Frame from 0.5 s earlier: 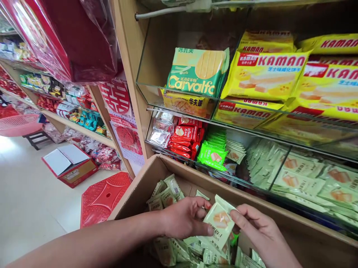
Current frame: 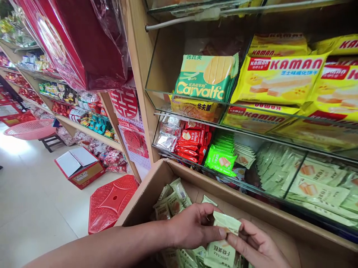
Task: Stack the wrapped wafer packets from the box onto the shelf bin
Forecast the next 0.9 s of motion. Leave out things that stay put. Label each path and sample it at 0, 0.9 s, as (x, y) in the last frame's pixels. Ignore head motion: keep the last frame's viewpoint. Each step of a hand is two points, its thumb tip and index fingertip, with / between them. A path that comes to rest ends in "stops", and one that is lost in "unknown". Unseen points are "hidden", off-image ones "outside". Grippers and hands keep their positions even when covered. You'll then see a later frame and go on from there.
left hand: (234, 236)/(231, 230) (230, 235)/(224, 215)

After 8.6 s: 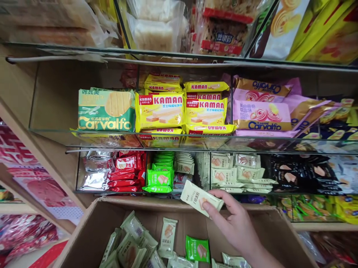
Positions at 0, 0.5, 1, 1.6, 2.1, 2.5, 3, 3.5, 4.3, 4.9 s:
pale green wafer packet: (201, 199) (203, 197) (188, 204) (194, 190) (197, 184) (198, 182) (188, 167) (182, 169) hidden hidden
right hand: (207, 203)/(207, 196) (208, 204)/(208, 197) (198, 207)/(197, 199) (204, 188)/(200, 182) (206, 188)/(204, 177) (208, 187)/(207, 176) (196, 171)/(194, 165) (183, 168)/(185, 165) (184, 169)/(185, 164) (176, 239)/(178, 237)

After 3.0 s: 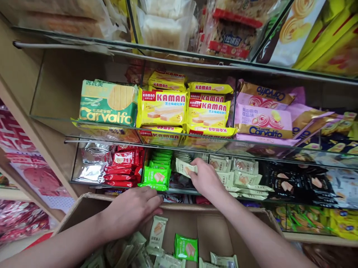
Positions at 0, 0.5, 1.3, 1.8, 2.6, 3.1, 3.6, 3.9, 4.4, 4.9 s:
pale green wafer packet: hidden hidden hidden hidden hidden (184, 190) (184, 186) (187, 183) stops
left hand: (162, 208)/(158, 208) (160, 209)/(155, 209) (169, 211)/(157, 203) (166, 210)/(154, 206) (159, 230)/(175, 228) (186, 204)/(186, 174) (182, 186)/(179, 171) (179, 178)/(173, 189) (175, 174)/(170, 185) (177, 177)/(173, 182)
right hand: (194, 172)/(193, 166) (181, 168)/(184, 166) (182, 169)/(183, 165) (168, 239)/(170, 237) unknown

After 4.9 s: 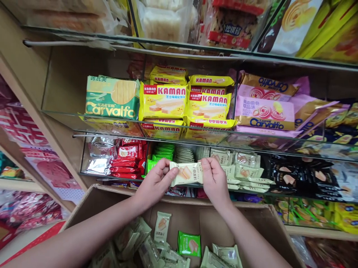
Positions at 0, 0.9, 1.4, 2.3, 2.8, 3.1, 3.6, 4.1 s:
pale green wafer packet: (186, 173) (188, 158) hidden hidden hidden hidden hidden hidden
pale green wafer packet: hidden hidden hidden hidden hidden hidden (187, 194) (182, 172)
left hand: (176, 167)/(173, 172) (183, 185)/(188, 176) (181, 193)/(188, 187) (180, 191)/(183, 195) (182, 195)/(187, 198) (184, 194)/(188, 197) (186, 191)/(190, 179) (189, 188)/(186, 175)
right hand: (203, 161)/(199, 165) (194, 162)/(189, 153) (179, 166)/(178, 163) (185, 170)/(185, 172) unknown

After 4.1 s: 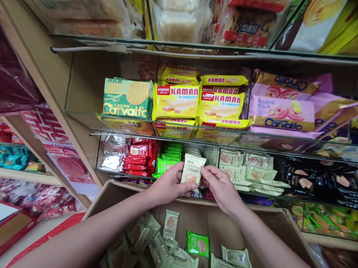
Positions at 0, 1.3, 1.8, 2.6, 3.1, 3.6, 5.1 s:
pale green wafer packet: (192, 170) (192, 161) hidden hidden hidden hidden hidden
pale green wafer packet: hidden hidden hidden (170, 236) (191, 233) (205, 173) hidden
left hand: (200, 187)/(196, 174) (191, 199)/(192, 201) (193, 195)/(195, 196) (185, 209)/(195, 206) (191, 238)/(185, 228) (138, 188)/(146, 179) (155, 240)/(167, 234)
right hand: (201, 172)/(198, 176) (191, 172)/(194, 158) (195, 173)/(195, 168) (172, 238)/(167, 227) (202, 220)/(205, 228) (208, 173)/(209, 172) outside/(175, 253)

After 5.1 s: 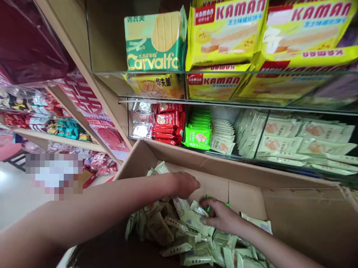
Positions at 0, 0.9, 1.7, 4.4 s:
pale green wafer packet: hidden (217, 186) (255, 139) hidden
left hand: (183, 196)/(193, 193) (216, 183)/(215, 177) (210, 198)/(215, 180) (178, 194)/(184, 199)
right hand: (205, 221)/(200, 207) (236, 204)/(232, 198) (255, 147)/(258, 141) (213, 198)/(213, 202)

